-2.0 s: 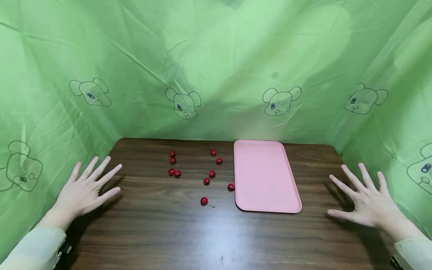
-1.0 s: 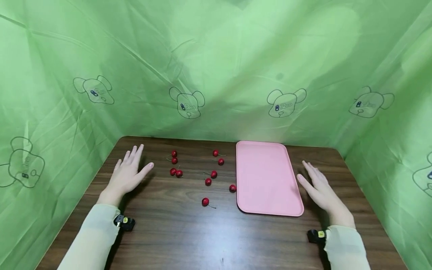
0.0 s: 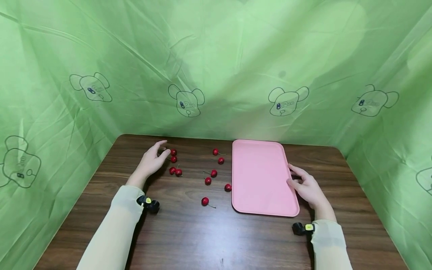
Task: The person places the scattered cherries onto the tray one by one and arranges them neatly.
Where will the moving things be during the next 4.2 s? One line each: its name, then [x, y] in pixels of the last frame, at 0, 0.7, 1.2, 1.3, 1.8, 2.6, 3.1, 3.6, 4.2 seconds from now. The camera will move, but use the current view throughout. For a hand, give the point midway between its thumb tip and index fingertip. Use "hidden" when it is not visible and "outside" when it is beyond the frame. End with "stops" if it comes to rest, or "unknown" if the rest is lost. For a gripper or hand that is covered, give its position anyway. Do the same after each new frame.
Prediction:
red cherry: [173, 152] [173, 152] [173, 152] hidden hidden hidden [171, 150] [191, 140] [235, 146]
left hand: [164, 145] [168, 149] [172, 149] [173, 150] [173, 151] [172, 152] [173, 151] [193, 140] [236, 147]

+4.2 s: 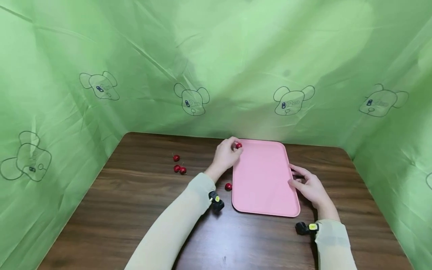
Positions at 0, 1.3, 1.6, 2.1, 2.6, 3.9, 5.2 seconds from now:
red cherry: [239, 146] [281, 163] stops
left hand: [240, 146] [283, 164] [284, 165] [282, 163] [269, 148] [173, 146] [174, 157]

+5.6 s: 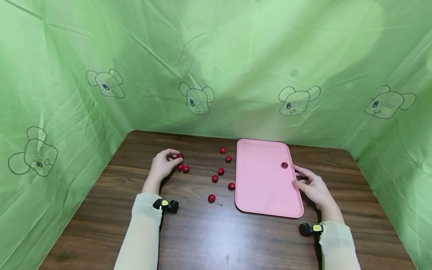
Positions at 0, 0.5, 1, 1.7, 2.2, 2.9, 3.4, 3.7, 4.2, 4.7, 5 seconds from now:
red cherry: [180, 156] [180, 157] [180, 156] [179, 154] [178, 154] [178, 152] [185, 151] [193, 149] [209, 152] [233, 145] [243, 140]
left hand: [178, 157] [178, 157] [179, 157] [178, 155] [177, 154] [177, 152] [185, 151] [191, 150] [209, 152] [233, 146] [243, 141]

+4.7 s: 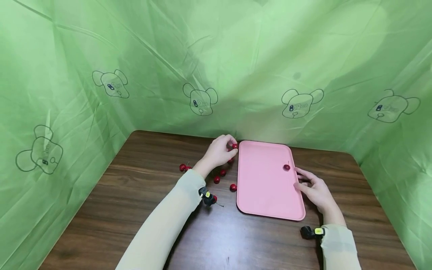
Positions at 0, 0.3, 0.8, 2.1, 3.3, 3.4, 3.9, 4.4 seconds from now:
red cherry: [235, 146] [245, 142] [265, 154] [276, 165] stops
left hand: [235, 147] [246, 142] [265, 154] [278, 165] [258, 152] [253, 151] [219, 145] [195, 146]

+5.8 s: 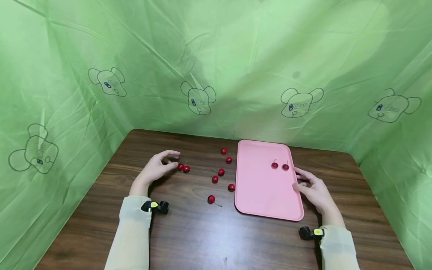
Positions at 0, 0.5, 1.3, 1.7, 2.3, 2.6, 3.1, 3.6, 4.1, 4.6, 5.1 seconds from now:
red cherry: [180, 167] [181, 167] [173, 165] [171, 161] [171, 163] [172, 164] [172, 164] [172, 163] [173, 161] [173, 158] [176, 155]

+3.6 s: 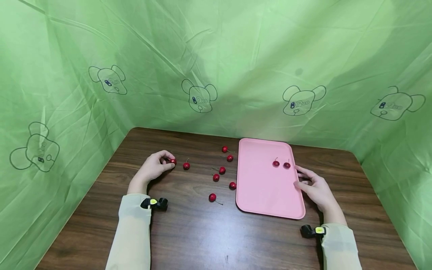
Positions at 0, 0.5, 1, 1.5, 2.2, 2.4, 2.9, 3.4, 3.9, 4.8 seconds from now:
red cherry: [173, 161] [174, 160] [174, 157] [177, 153] [187, 152] [192, 151] [208, 148] [233, 145] [254, 145] [267, 157]
left hand: [171, 163] [172, 161] [172, 158] [175, 154] [186, 153] [191, 153] [208, 149] [233, 145] [255, 145] [268, 158]

